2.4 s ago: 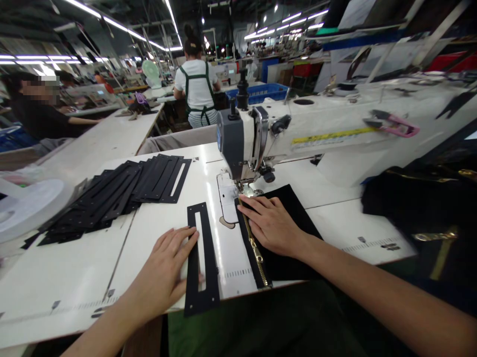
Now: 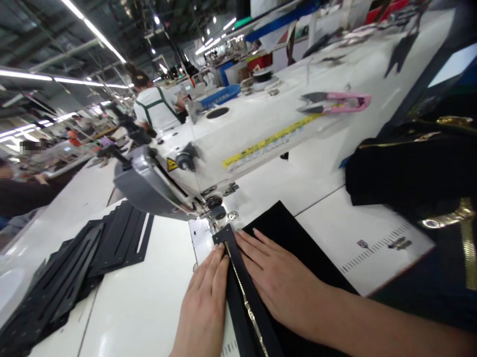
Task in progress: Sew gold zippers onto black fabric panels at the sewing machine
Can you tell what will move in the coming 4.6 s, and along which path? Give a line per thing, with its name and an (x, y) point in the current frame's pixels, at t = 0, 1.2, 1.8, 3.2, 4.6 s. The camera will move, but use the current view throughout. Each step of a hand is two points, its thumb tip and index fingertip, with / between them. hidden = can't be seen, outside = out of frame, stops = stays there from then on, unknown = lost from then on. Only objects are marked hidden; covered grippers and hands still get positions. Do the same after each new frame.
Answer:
black fabric panel with gold zipper: (294, 273) (264, 240) (261, 234) (269, 242) (264, 247)
black slotted zipper frame strip: (244, 297) (235, 269) (234, 266) (236, 268) (239, 270)
left hand: (220, 284)/(230, 259) (213, 252)/(219, 236) stops
right hand: (246, 274)/(228, 250) (236, 248)/(215, 235) (238, 249)/(213, 232) (235, 250)/(214, 233) (234, 250)/(213, 236)

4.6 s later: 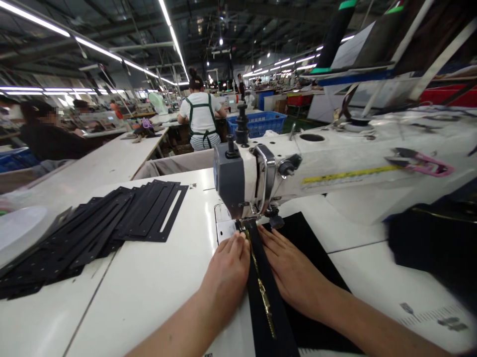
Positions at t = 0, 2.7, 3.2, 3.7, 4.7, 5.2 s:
black fabric panel with gold zipper: (302, 268) hidden hidden (294, 272) (296, 243) (293, 232)
black slotted zipper frame strip: (262, 283) hidden hidden (258, 280) (255, 248) (252, 240)

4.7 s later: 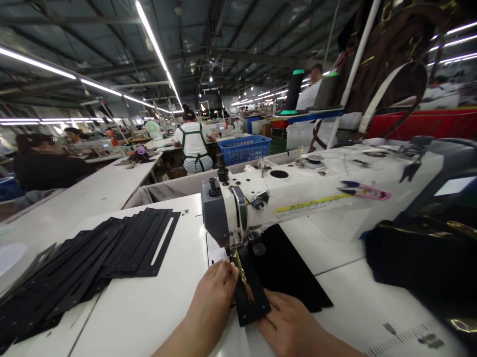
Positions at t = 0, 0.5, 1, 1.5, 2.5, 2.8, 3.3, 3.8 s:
black fabric panel with gold zipper: (283, 270) (280, 258) (276, 256) (284, 261) (277, 251) (275, 246) (275, 243) (272, 240)
black slotted zipper frame strip: (246, 278) (243, 269) (245, 271) (247, 274) (243, 263) (241, 258) (240, 257) (237, 255)
left hand: (234, 280)/(243, 272) (224, 280)/(239, 265) (235, 282)/(243, 271) (236, 283)/(245, 273) (236, 274)/(244, 273) (233, 277)/(244, 271) (234, 266)/(239, 262) (235, 265)/(239, 262)
right hand: (260, 313)/(242, 310) (250, 283)/(240, 280) (246, 259)/(240, 263) (250, 242)/(249, 252) (251, 277)/(237, 279) (250, 270)/(236, 271) (247, 261)/(238, 267) (248, 259)/(242, 259)

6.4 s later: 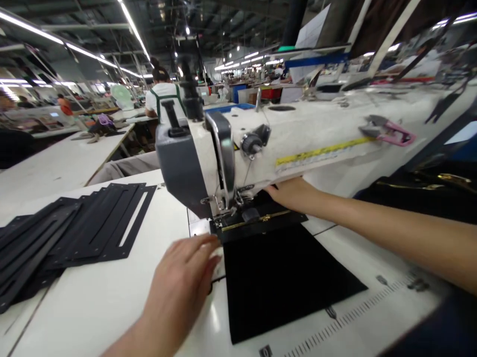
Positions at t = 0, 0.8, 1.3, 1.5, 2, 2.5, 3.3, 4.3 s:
black fabric panel with gold zipper: (279, 273) (273, 274) (272, 278) (270, 274) (269, 267) (268, 274) (272, 274) (265, 258)
black slotted zipper frame strip: (257, 220) (262, 212) (264, 214) (261, 213) (263, 207) (259, 210) (262, 211) (253, 211)
left hand: (218, 255)/(227, 243) (217, 243)/(224, 239) (222, 240)/(224, 239) (223, 236)/(221, 237) (218, 232)/(219, 235) (218, 230)/(215, 234) (214, 237)/(220, 238) (209, 232)/(216, 235)
right hand: (256, 185)/(255, 184) (238, 237)/(229, 233) (238, 237)/(234, 235) (237, 233)/(229, 230) (237, 226)/(229, 230) (232, 236)/(232, 229) (237, 236)/(227, 230) (245, 228)/(238, 214)

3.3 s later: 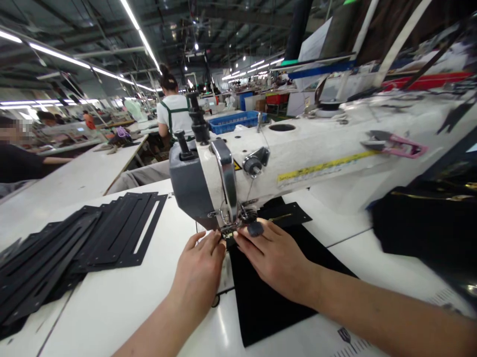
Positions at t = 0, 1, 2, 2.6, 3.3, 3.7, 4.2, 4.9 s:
black fabric panel with gold zipper: (279, 288) (272, 270) outside (294, 290) (294, 294) (295, 287) (299, 302) (289, 285)
black slotted zipper frame strip: (268, 221) (260, 221) (275, 294) (249, 302) (249, 310) (254, 308) stops
left hand: (222, 247)/(227, 248) (217, 242)/(224, 244) (253, 289)/(256, 289) (229, 329)/(235, 337) (224, 278)/(233, 273) (228, 272)/(234, 270) (228, 268)/(239, 260) (223, 267)/(237, 257)
right hand: (243, 247)/(234, 240) (252, 238)/(245, 223) (277, 294)/(288, 322) (279, 235)/(263, 226) (288, 215)/(277, 220) (270, 210)/(270, 215) (244, 256)/(232, 244) (245, 290)/(247, 280)

